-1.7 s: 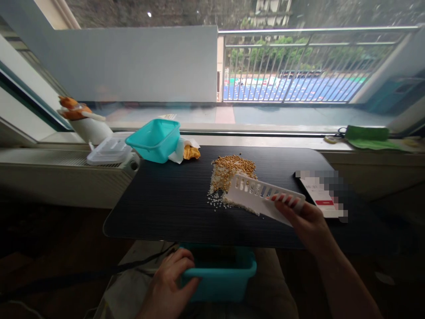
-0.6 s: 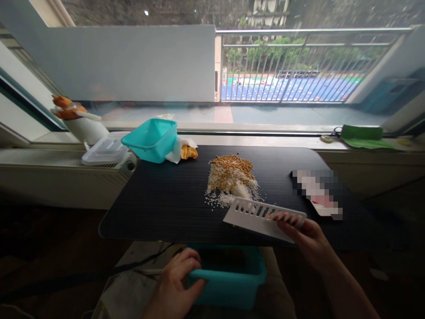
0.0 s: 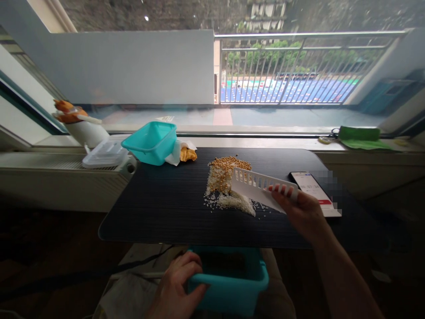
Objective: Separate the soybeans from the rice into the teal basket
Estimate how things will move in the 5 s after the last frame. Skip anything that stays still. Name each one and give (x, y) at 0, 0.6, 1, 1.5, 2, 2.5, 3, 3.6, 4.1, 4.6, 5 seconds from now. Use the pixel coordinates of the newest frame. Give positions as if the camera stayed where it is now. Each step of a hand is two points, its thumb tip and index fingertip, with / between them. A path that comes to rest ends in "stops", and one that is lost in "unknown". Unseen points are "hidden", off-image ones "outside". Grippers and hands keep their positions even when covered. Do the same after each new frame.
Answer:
white slotted plastic scraper: (263, 190) (259, 191) (261, 200) (267, 207) (250, 231) (271, 206) (257, 191) (259, 198) (258, 205) (256, 227) (249, 189)
right hand: (272, 192)/(268, 191) (269, 192)/(264, 192) (274, 202)/(268, 201) (280, 210)/(275, 208) (267, 230)/(258, 229) (285, 211)/(280, 209) (266, 192)/(262, 191) (271, 198)/(267, 198) (272, 205)/(268, 206) (272, 224)/(265, 225) (261, 190)/(257, 190)

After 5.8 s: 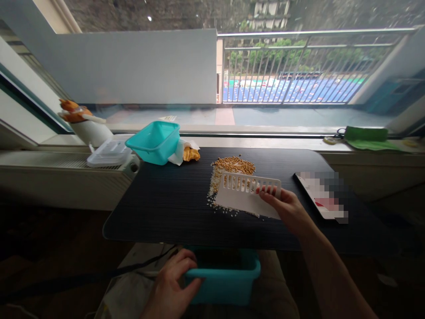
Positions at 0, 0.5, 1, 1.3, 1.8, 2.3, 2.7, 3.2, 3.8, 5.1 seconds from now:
white slotted plastic scraper: (248, 194) (242, 204) (252, 216) (267, 194) (263, 193) (263, 198) (258, 200) (256, 209) (257, 205) (254, 186)
right hand: (262, 192)/(260, 193) (254, 203)/(251, 204) (266, 216)/(260, 214) (278, 194)/(276, 192) (274, 193)/(272, 194) (276, 197)/(273, 198) (271, 200)/(267, 201) (270, 207)/(266, 209) (271, 205)/(267, 207) (265, 186)/(264, 187)

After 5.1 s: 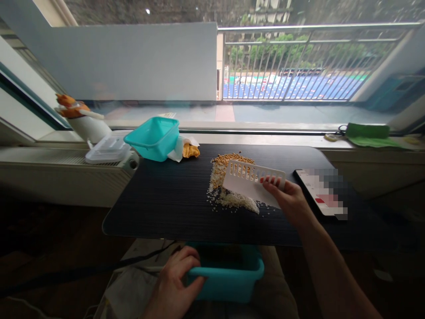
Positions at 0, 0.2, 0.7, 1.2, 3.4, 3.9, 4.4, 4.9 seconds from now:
white slotted plastic scraper: (254, 183) (255, 189) (251, 189) (240, 206) (254, 190) (253, 200) (227, 221) (259, 194)
teal plastic basket: (224, 271) (224, 270) (224, 269) (215, 267) hidden (232, 271) (208, 268) (223, 270)
left hand: (199, 274)/(201, 278) (199, 272)/(200, 277) (200, 270)/(201, 276) (190, 270)/(192, 274) unknown
right hand: (265, 183)/(264, 184) (268, 187)/(267, 188) (263, 188)/(262, 189) (252, 207)/(249, 207) (267, 188)/(262, 190) (267, 198)/(261, 200) (241, 217)/(235, 219) (271, 193)/(266, 194)

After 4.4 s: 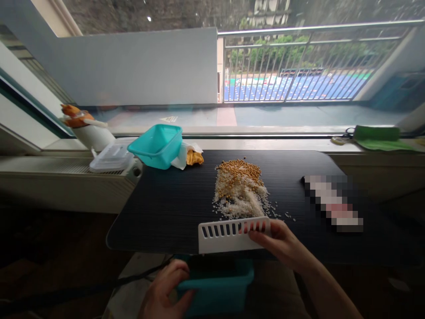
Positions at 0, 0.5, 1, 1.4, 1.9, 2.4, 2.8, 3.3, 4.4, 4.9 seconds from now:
white slotted plastic scraper: (235, 235) (268, 205) (264, 210) (268, 219) (265, 226) (243, 233) (271, 210) (261, 203) (262, 209) (233, 232)
teal plastic basket: (215, 283) (232, 285) (231, 287) (232, 287) (232, 287) (233, 288) (234, 288) (235, 288) (230, 286) (210, 282)
left hand: (192, 285)/(191, 288) (204, 285)/(207, 292) (205, 285)/(207, 291) (206, 286)/(208, 292) (207, 286)/(209, 293) (208, 285)/(210, 292) (207, 287)/(210, 293) (208, 285)/(210, 292) (205, 285)/(208, 291) (187, 285)/(188, 290)
right hand: (250, 230)/(243, 232) (281, 205)/(275, 204) (280, 210)/(275, 209) (283, 217)/(276, 217) (283, 226)/(276, 227) (262, 233)/(254, 229) (281, 215)/(277, 209) (273, 203)/(268, 198) (275, 208)/(270, 203) (250, 232)/(243, 229)

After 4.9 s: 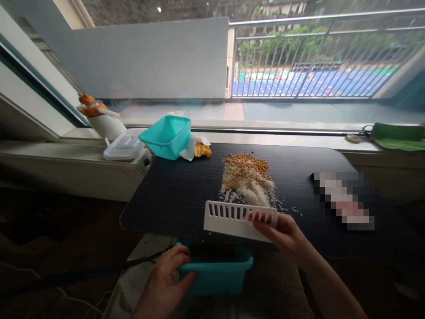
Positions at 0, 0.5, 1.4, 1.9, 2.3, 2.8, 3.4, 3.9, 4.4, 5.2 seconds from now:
white slotted plastic scraper: (240, 221) (266, 197) (271, 191) (282, 198) (283, 207) (287, 220) (272, 193) (267, 199) (255, 210) (275, 193)
teal plastic basket: (215, 267) (227, 271) (235, 274) (237, 274) (237, 274) (242, 277) (237, 273) (236, 272) stops
left hand: (193, 267)/(194, 272) (202, 270)/(204, 276) (211, 272)/(212, 277) (212, 271)/(213, 277) (213, 270)/(213, 276) (216, 271)/(218, 279) (213, 270)/(215, 276) (212, 269)/(214, 276) stops
right hand: (257, 221)/(250, 218) (277, 201)/(273, 198) (284, 195)/(278, 193) (294, 201)/(289, 198) (299, 210)/(292, 206) (307, 222)/(299, 216) (284, 194)/(279, 193) (282, 200)/(277, 199) (271, 212)/(264, 211) (288, 195)/(284, 193)

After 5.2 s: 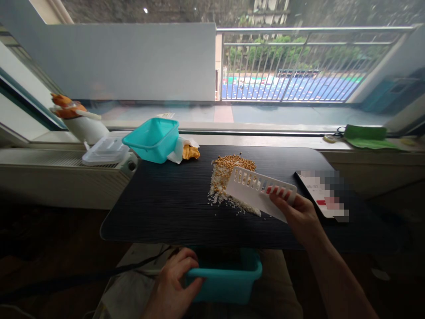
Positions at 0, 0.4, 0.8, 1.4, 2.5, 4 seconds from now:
white slotted plastic scraper: (260, 192) (258, 194) (258, 196) (250, 199) (254, 190) (231, 203)
teal plastic basket: (222, 274) (221, 273) (221, 273) (222, 273) (220, 272) (211, 271)
left hand: (198, 275)/(201, 280) (198, 275)/(199, 280) (198, 273)/(200, 279) (198, 273)/(199, 278) (197, 273)/(199, 279) (188, 272)/(189, 277)
right hand: (272, 193)/(268, 192) (271, 194)/(268, 192) (270, 196)/(268, 194) (264, 200)/(260, 198) (266, 190)/(264, 189) (243, 205)/(239, 205)

